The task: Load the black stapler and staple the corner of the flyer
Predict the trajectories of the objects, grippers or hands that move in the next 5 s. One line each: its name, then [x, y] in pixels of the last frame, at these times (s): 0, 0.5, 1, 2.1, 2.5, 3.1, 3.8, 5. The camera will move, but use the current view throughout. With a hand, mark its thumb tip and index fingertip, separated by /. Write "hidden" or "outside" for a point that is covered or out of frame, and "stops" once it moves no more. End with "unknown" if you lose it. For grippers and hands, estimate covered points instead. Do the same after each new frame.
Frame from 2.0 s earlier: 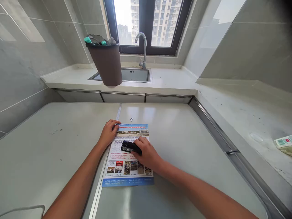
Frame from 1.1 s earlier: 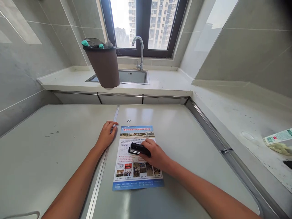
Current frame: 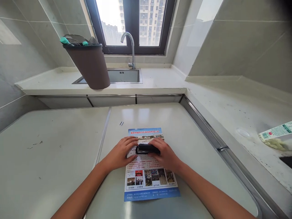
black stapler: [148, 149] [150, 148] [150, 148] [149, 149] [147, 151] [148, 150] [152, 145] [154, 146]
left hand: [136, 156]/[141, 145] [136, 153]/[141, 146] [137, 153]/[140, 146] [136, 150]/[137, 145] [134, 148]/[135, 136] [133, 148]/[137, 142] [126, 136]/[129, 137] [133, 147]/[136, 143]
right hand: [150, 154]/[147, 148] [161, 143]/[158, 142] [160, 147]/[169, 144] [152, 153]/[150, 147] [154, 153]/[145, 149] [151, 154]/[141, 153] [152, 150]/[150, 144] [170, 132]/[165, 131]

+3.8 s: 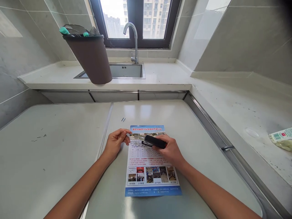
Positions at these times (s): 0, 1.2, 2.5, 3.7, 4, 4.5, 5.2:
short strip of staples: [123, 119] [123, 119] [123, 119] hidden hidden [138, 142] hidden
short strip of staples: hidden [169, 126] [172, 119] stops
left hand: [127, 132]/[131, 133] [135, 143]/[138, 140] [124, 130]/[124, 120] [130, 137]/[133, 133] [133, 140]/[139, 135] [139, 145]/[142, 142] [140, 146]/[144, 142]
right hand: [154, 147]/[152, 140] [173, 129]/[168, 129] [167, 127]/[165, 129] [154, 147]/[150, 138] [155, 148]/[151, 140] [155, 150]/[150, 144] [155, 151]/[150, 144]

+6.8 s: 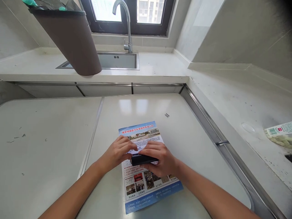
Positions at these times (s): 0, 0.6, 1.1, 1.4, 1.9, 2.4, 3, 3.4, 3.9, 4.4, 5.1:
black stapler: [145, 158] [169, 124] [165, 127] [165, 128] [163, 129] stops
blue and white printed flyer: [146, 163] [144, 164] [139, 166] [141, 166] [139, 169] stops
left hand: [135, 153]/[137, 152] [125, 137]/[127, 134] [119, 134]/[125, 135] [121, 135]/[127, 134] stops
right hand: [142, 166]/[138, 157] [170, 124]/[168, 116] [166, 127]/[160, 122] [164, 129]/[158, 122] [165, 129]/[157, 122] [164, 129]/[155, 124] [164, 130]/[154, 126] [163, 130]/[154, 125] [165, 131]/[154, 125] [164, 131]/[153, 124] [166, 134]/[153, 127]

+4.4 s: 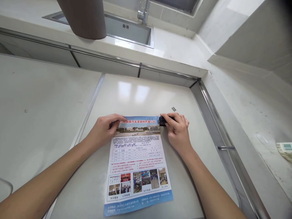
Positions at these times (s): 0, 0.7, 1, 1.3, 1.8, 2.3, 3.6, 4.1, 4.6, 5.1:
black stapler: [168, 121] [167, 121] [170, 122] [169, 117] [171, 116] [172, 116] [142, 143] [175, 136] [177, 138] [178, 138]
blue and white printed flyer: [138, 160] [138, 160] [138, 161] [138, 161] [137, 158] [137, 158] [143, 159] [177, 151] stops
left hand: [120, 122]/[126, 123] [120, 121]/[126, 123] [121, 122]/[126, 122] [120, 122]/[126, 122] [123, 124]/[128, 123] [122, 123]/[128, 122] [119, 119]/[124, 117] stops
right hand: [170, 125]/[159, 115] [170, 128]/[158, 118] [169, 128]/[158, 117] [176, 121]/[172, 110] [176, 120]/[176, 112] [175, 119]/[176, 112] [149, 149]/[146, 143] [181, 142]/[181, 142] [180, 141]/[179, 138] [180, 116]/[180, 115]

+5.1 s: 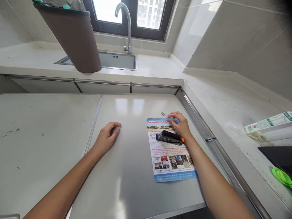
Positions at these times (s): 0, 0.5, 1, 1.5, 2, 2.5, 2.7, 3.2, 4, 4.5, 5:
black stapler: [170, 137] [170, 137] [149, 139] [113, 139] [112, 139] [112, 139] [112, 139] [111, 139] [140, 136] [141, 134] [142, 135]
blue and white printed flyer: [170, 149] [170, 149] [149, 150] [113, 152] [113, 152] [113, 152] [113, 152] [114, 153] [143, 148] stops
left hand: [118, 128]/[121, 127] [117, 126]/[120, 127] [99, 118]/[104, 121] [74, 116]/[77, 118] [70, 114]/[80, 118] [72, 114]/[81, 118] [72, 114]/[81, 118] [78, 114]/[87, 118] [127, 142]/[132, 135] [129, 140]/[132, 134] [129, 140]/[131, 135]
right hand: [167, 118]/[168, 118] [164, 121]/[161, 116] [151, 124]/[142, 115] [118, 124]/[108, 115] [140, 118]/[141, 122] [172, 118]/[171, 122] [165, 118]/[164, 123] [113, 146]/[115, 141] [142, 139]/[140, 134] [144, 138]/[141, 131] [155, 134]/[159, 139]

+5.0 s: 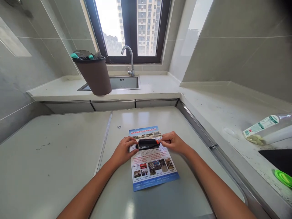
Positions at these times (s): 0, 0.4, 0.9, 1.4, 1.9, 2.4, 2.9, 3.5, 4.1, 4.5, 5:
black stapler: [148, 144] [149, 144] [149, 143] [147, 144] [154, 136] [150, 141] stops
short strip of staples: hidden hidden hidden hidden [126, 135] [137, 145] [154, 136] [169, 128] [169, 124] [168, 123] [167, 128]
left hand: [137, 149]/[139, 144] [137, 149]/[138, 144] [137, 145]/[136, 142] [133, 140]/[137, 138] [128, 136]/[129, 132] [138, 147]/[140, 142] [142, 157]/[140, 152] [121, 136]/[121, 136] [124, 136]/[124, 128] [116, 137]/[123, 132] [120, 135]/[123, 135]
right hand: [160, 142]/[164, 147] [157, 139]/[158, 143] [152, 145]/[147, 140] [153, 145]/[145, 145] [154, 140]/[154, 133] [149, 144]/[150, 137] [145, 159]/[140, 162] [169, 127]/[169, 129] [169, 128]/[169, 126] [169, 128]/[169, 127] [165, 128]/[163, 127]

